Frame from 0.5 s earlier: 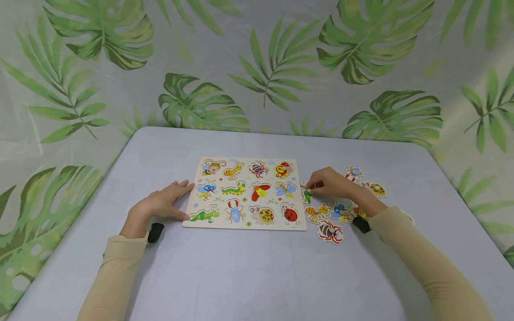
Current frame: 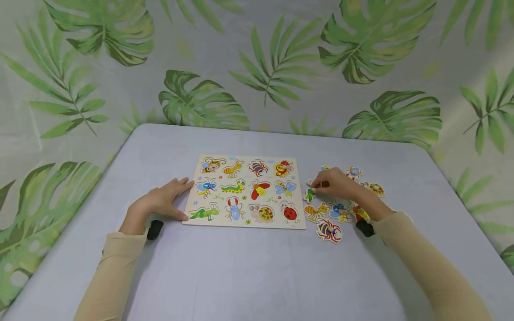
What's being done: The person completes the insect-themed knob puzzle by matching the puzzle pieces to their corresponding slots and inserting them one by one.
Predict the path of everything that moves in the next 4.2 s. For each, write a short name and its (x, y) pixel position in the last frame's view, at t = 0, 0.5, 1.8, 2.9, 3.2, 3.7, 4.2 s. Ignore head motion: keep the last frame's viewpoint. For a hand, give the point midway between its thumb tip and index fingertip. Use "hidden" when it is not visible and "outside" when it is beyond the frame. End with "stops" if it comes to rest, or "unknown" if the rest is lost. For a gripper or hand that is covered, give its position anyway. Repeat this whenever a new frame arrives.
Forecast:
green grasshopper puzzle piece: (310, 193) (307, 196) (270, 198) (248, 202) (242, 203) (234, 204) (219, 209)
right hand: (315, 190) (312, 195) (276, 196) (256, 200) (251, 201) (242, 202) (229, 205)

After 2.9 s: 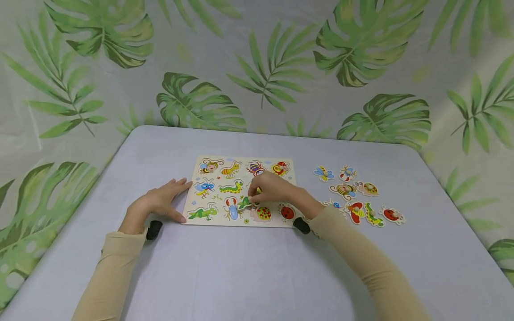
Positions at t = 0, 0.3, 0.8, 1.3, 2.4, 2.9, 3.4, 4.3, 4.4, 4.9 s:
green grasshopper puzzle piece: (246, 202) (240, 203) (232, 204) (218, 208) (202, 212) (198, 213) (197, 212) (202, 212) stops
right hand: (253, 200) (249, 200) (240, 201) (228, 205) (211, 210) (206, 211) (207, 211) (238, 200) (244, 199) (276, 194)

